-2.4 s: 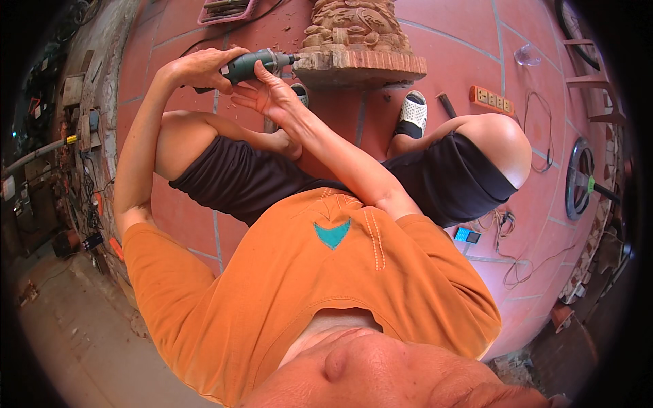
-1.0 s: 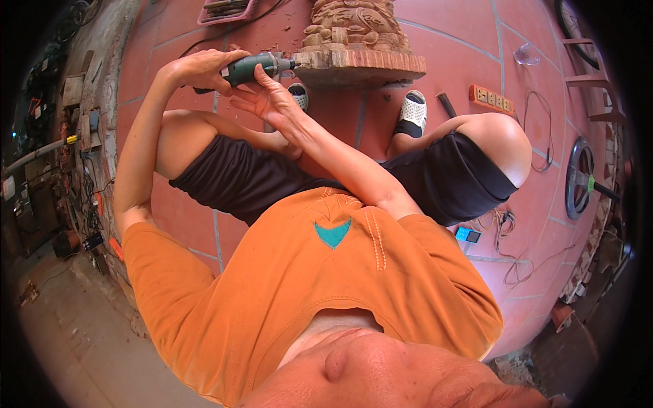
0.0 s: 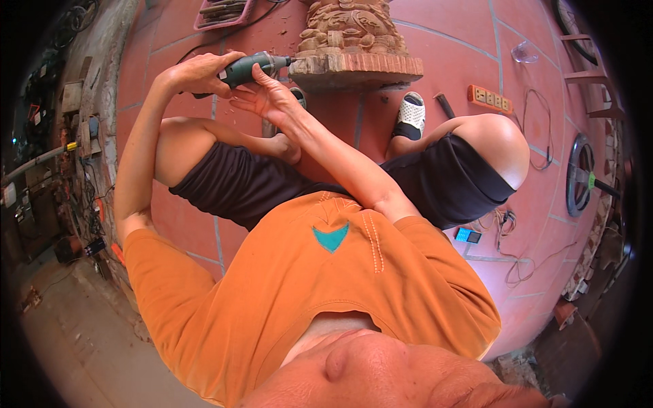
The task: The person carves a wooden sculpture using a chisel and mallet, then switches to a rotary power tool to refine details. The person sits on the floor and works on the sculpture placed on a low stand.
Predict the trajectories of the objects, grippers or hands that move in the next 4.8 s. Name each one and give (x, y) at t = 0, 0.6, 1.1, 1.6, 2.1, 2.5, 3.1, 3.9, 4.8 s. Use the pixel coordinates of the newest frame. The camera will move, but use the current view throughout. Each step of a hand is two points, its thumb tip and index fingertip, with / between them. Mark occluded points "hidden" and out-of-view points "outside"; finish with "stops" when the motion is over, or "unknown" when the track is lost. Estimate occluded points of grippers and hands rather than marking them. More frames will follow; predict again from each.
green rotary power tool: (246, 69) (245, 74) (244, 74) (257, 71) (261, 79) stops
left hand: (224, 95)/(245, 58) (221, 98)/(244, 63) (221, 99)/(246, 63) (230, 98)/(257, 59) (237, 103)/(258, 64) stops
right hand: (257, 64)/(236, 69) (256, 71)/(237, 73) (254, 71)/(236, 73) (265, 70)/(253, 72) (266, 78)/(252, 82) (265, 76)/(254, 77) (268, 78)/(256, 80) stops

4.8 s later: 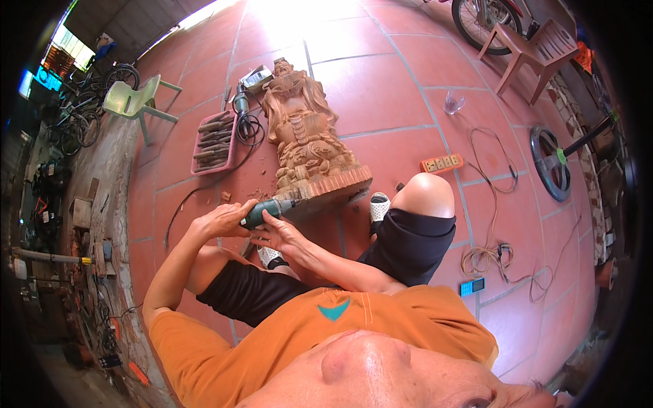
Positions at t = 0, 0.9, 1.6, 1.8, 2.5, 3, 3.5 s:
left hand: (246, 235)/(256, 204) (244, 235)/(255, 203) (244, 234)/(255, 204) (244, 235)/(255, 203) (244, 235)/(255, 204) (241, 238)/(254, 199) (230, 240)/(249, 203)

